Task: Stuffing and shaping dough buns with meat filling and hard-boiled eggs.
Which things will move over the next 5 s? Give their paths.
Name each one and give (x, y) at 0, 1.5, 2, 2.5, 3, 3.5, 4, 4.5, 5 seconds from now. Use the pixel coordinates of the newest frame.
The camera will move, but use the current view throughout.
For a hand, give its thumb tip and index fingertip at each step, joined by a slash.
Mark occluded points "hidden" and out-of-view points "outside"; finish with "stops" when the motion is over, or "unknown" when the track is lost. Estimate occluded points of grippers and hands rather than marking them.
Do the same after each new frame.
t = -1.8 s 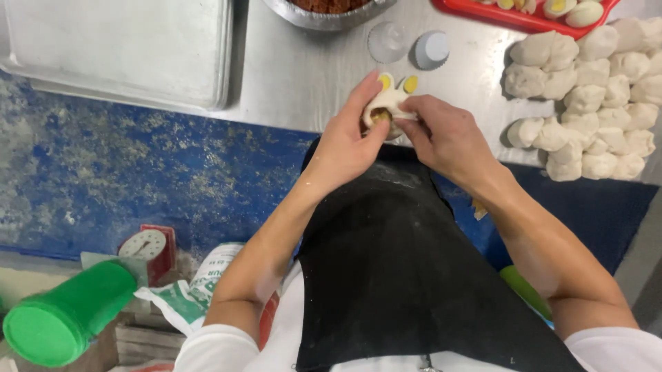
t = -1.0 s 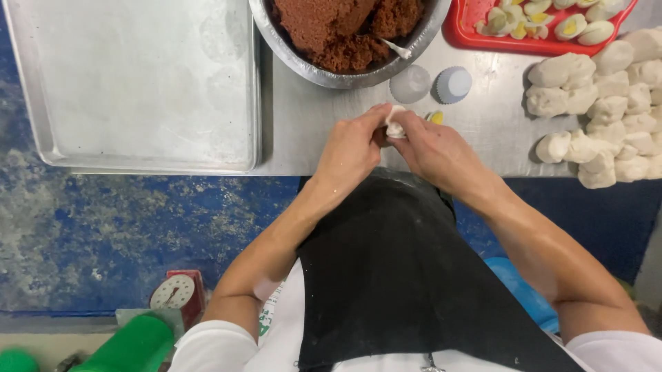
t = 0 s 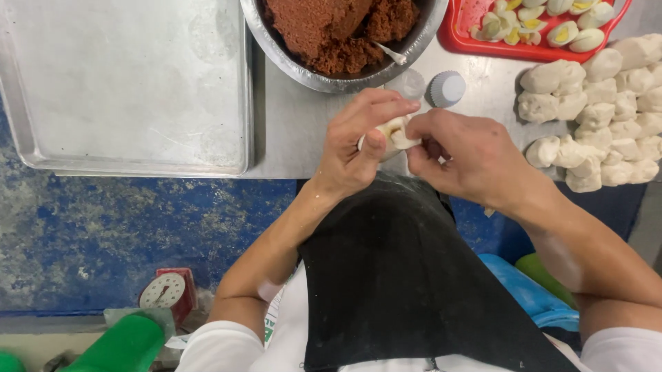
white stuffed dough bun: (392, 135) (400, 139) (395, 130) (391, 115) (393, 114) (395, 115) (385, 126) (383, 191) (388, 153)
left hand: (379, 139)/(413, 109) (373, 136)/(397, 49) (373, 95)/(397, 47) (357, 89)/(409, 83) (368, 95)/(402, 76) (371, 90)/(402, 74) (360, 70)/(418, 103) (393, 201)/(390, 187) (372, 106)/(413, 120)
right hand: (410, 150)/(414, 127) (417, 161)/(417, 141) (412, 146)/(413, 126) (409, 128)/(417, 106) (405, 127)/(405, 106) (411, 124)/(412, 112) (484, 114)/(482, 76) (439, 229)/(429, 203) (395, 187)/(418, 127)

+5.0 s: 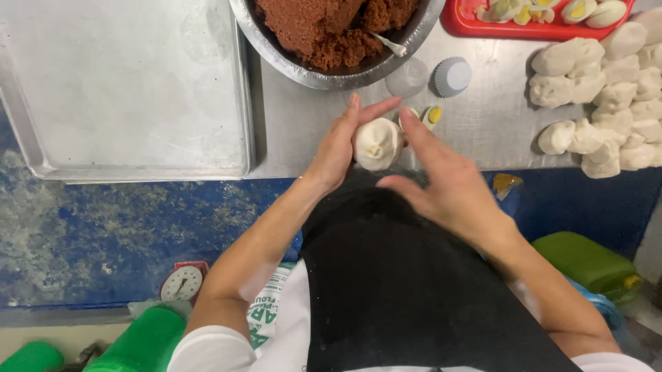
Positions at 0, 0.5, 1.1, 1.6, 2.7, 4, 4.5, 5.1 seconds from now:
white stuffed dough bun: (376, 144) (436, 93) (385, 109) (387, 111) (380, 96) (381, 104) (377, 107) (387, 104)
thin white paper liner: (407, 77) (407, 77) (386, 113) (388, 114) hidden (381, 108) (377, 111) (389, 107)
left hand: (353, 98)/(400, 105) (369, 108)/(372, 93) (329, 124)/(336, 113) (341, 134)/(359, 149) (363, 89)/(370, 93) (357, 92)/(367, 92) (354, 93)/(366, 91) (361, 102)/(366, 94)
right hand: (385, 180)/(401, 115) (418, 108)/(436, 74) (383, 138)/(391, 85) (592, 317)/(554, 295) (387, 114)/(385, 106) (384, 112)/(386, 105) (387, 113)/(388, 110) (457, 121)/(456, 110)

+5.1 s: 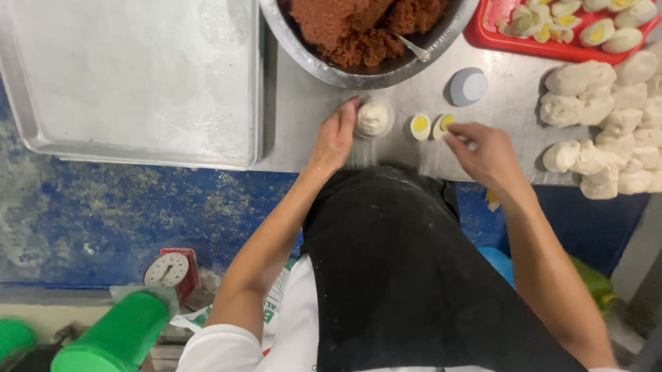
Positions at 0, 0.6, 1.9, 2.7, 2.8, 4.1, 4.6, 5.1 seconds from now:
white stuffed dough bun: (372, 118) (290, 109) (319, 111) stops
white dough piece: (561, 156) (549, 125) (532, 154) (546, 129) (512, 163) (370, 138) (333, 110) (340, 119)
metal spoon: (413, 48) (413, 48) (413, 48) (413, 48) (413, 48) (402, 27) (400, 44) (399, 62)
thin white paper liner: (374, 121) (296, 113) (329, 113) stops
left hand: (353, 110)/(360, 101) (311, 126)/(308, 98) (551, 77)/(582, 105) (549, 67)/(615, 49) (547, 82)/(572, 85) (362, 132)/(367, 122) (337, 109)/(338, 98) (345, 121)/(347, 108)
right hand: (445, 140)/(447, 129) (533, 129)/(560, 120) (585, 147)/(564, 142) (590, 111)/outside (579, 155)/(595, 106) (410, 50)/(420, 49) (406, 61)/(411, 68) (416, 70)/(409, 71)

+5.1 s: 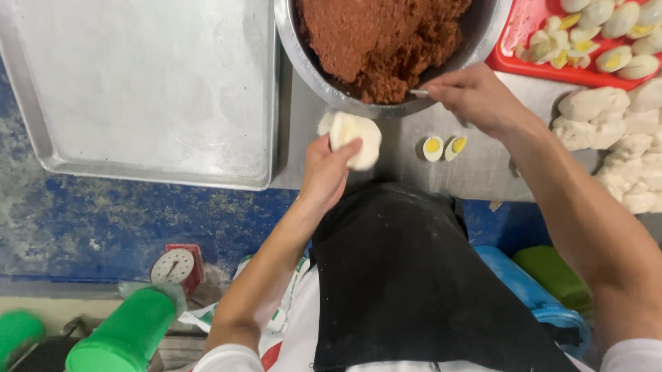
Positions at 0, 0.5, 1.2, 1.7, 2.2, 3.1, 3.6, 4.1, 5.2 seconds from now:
white dough piece: (355, 141) (403, 75) (390, 89) (382, 89) (364, 102) (397, 135) (416, 148) (420, 154) (436, 175)
metal spoon: (416, 92) (431, 87) (443, 87) (464, 81) (477, 112) stops
hard-boiled egg half: (456, 147) (456, 147) (456, 147) (456, 147) (456, 147) (407, 136) (422, 147) (421, 156) hidden
left hand: (358, 139)/(361, 126) (386, 70)/(400, 57) (394, 86)/(391, 62) (394, 89)/(386, 64) (357, 89)/(366, 77) (406, 136)/(408, 117) (425, 151)/(430, 125) (426, 160)/(433, 127) (433, 177)/(450, 160)
right hand: (431, 93)/(424, 93) (450, 128)/(441, 104) (449, 133)/(444, 108) (453, 128)/(448, 110) (497, 89)/(497, 81) (412, 154)/(421, 136) (450, 170)/(444, 150) (463, 157)/(461, 149) (454, 189)/(463, 184)

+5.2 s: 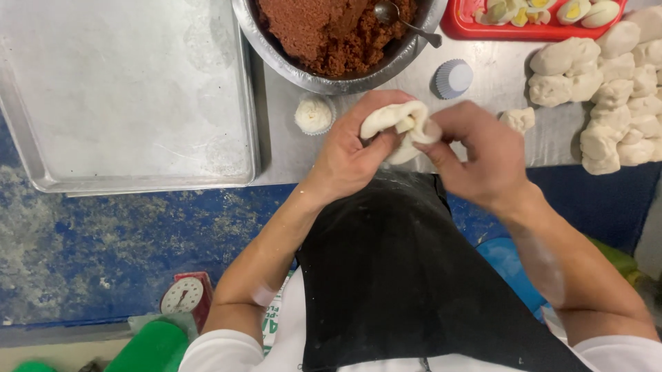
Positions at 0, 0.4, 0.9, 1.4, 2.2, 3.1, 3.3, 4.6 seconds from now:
white dough piece: (400, 129) (400, 132) (398, 114) (393, 106) (375, 146) (372, 136) (370, 137) (395, 150)
left hand: (399, 133)/(410, 111) (399, 143)/(420, 106) (388, 115)/(385, 81) (374, 126)/(383, 79) (359, 142)/(399, 117) (339, 106)/(392, 106) (341, 107)/(391, 108) (372, 87)/(414, 132)
right hand: (420, 140)/(426, 132) (414, 143)/(416, 118) (412, 131)/(419, 119) (409, 126)/(421, 104) (406, 149)/(412, 123) (395, 139)/(401, 117) (391, 141)/(397, 118) (393, 151)/(391, 124)

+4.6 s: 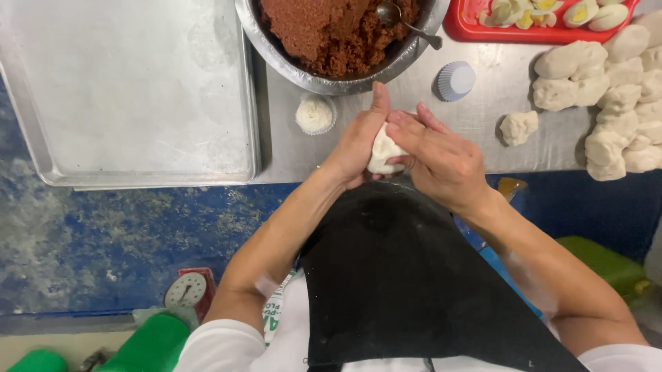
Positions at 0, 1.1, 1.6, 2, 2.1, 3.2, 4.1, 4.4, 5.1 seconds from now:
white dough piece: (388, 150) (412, 95) (439, 87) stops
white dough piece: (518, 127) (518, 127) (518, 127) (483, 147) (477, 161) (443, 189) (264, 123) (271, 124) (271, 72)
metal spoon: (410, 27) (410, 27) (410, 27) (410, 27) (410, 27) (410, 27) (312, 72) (292, 80) (321, 66)
thin white paper liner: hidden (403, 99) (440, 91) stops
stack of white paper liners: (455, 81) (392, 71) (381, 96) stops
left hand: (371, 87)/(412, 133) (391, 65)/(413, 59) (358, 102)/(395, 111) (400, 93)/(442, 83) (410, 84)/(462, 69) (430, 189)/(428, 178) (276, 125)/(278, 114) (290, 123)/(290, 111) (269, 77)/(278, 59)
right hand: (390, 152)/(388, 124) (422, 98)/(424, 74) (459, 79)/(480, 49) (467, 152)/(461, 131) (461, 164)/(452, 140) (443, 172)/(446, 157) (313, 74)/(310, 72) (319, 84)/(320, 82) (362, 89)/(347, 71)

